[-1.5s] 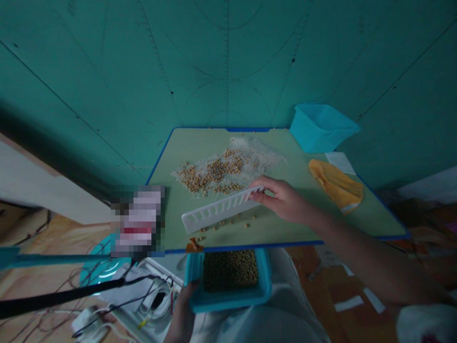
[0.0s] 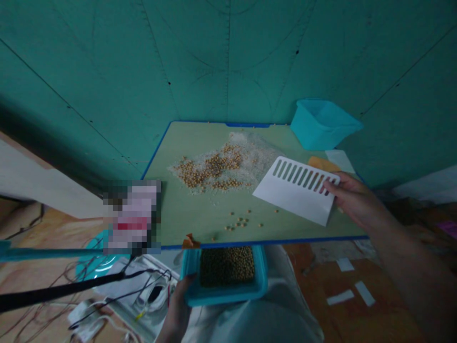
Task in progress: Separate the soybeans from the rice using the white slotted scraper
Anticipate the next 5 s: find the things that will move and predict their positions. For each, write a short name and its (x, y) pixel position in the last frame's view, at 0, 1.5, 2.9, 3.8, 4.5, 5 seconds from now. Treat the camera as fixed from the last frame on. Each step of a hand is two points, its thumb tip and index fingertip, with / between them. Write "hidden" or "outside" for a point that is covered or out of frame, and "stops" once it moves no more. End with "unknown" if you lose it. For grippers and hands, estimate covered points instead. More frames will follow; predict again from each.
white slotted scraper: (297, 191) (285, 240) (252, 224) (289, 188) (247, 193) (267, 152)
left hand: (195, 272)/(198, 266) (202, 282)/(201, 261) (188, 281)/(186, 268) (198, 281)/(197, 263) (195, 276)/(196, 263) unknown
right hand: (322, 182)/(323, 182) (315, 226)/(308, 224) (278, 209)/(276, 209) (312, 182)/(314, 184) (270, 183)/(271, 186) (294, 141)/(294, 146)

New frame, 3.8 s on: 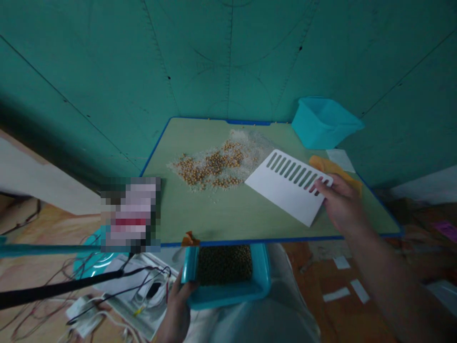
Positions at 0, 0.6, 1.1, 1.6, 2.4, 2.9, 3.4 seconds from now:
white slotted scraper: (289, 187) (247, 192) (268, 150) (265, 166) (259, 172) (253, 180) (247, 188)
right hand: (313, 181)/(314, 183) (271, 182)/(271, 185) (295, 139)/(296, 144) (288, 151)/(288, 158) (281, 157)/(281, 161) (273, 163)/(275, 170) (265, 171)/(267, 174)

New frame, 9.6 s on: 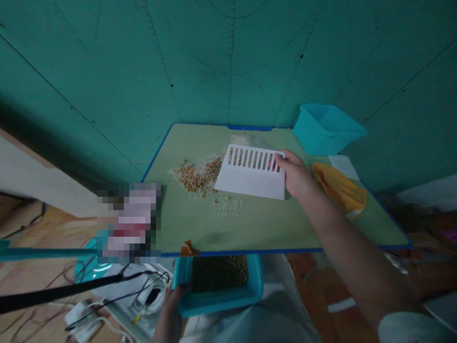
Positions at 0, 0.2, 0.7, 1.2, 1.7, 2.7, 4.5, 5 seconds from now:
white slotted scraper: (252, 172) (249, 176) (246, 182) (243, 189) (236, 203) (237, 212) (228, 223) (233, 206)
left hand: (188, 281)/(188, 279) (190, 280)/(189, 276) (191, 283)/(190, 278) (193, 286)/(192, 265) (193, 284)/(194, 267) (191, 292)/(194, 275) (192, 282)/(196, 264) unknown
right hand: (273, 155)/(274, 158) (267, 157)/(269, 161) (264, 162)/(265, 165) (259, 166)/(261, 172) (249, 177)/(253, 183) (248, 186)/(250, 186) (238, 209)/(248, 203) (247, 196)/(255, 194)

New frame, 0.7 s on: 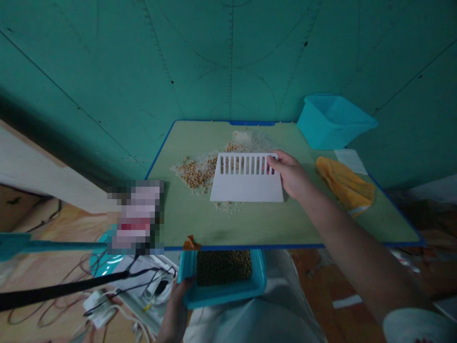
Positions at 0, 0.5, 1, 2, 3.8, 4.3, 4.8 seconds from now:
white slotted scraper: (247, 178) (244, 185) (236, 199) (238, 207) (228, 219) (234, 202) (259, 170)
left hand: (195, 275)/(194, 271) (197, 278)/(196, 259) (196, 277)/(197, 261) (195, 284)/(198, 268) (195, 275)/(200, 258) unknown
right hand: (264, 157)/(266, 161) (259, 162)/(262, 167) (250, 173)/(253, 179) (249, 182)/(251, 182) (239, 205)/(249, 199) (248, 192)/(256, 190) (271, 162)/(276, 163)

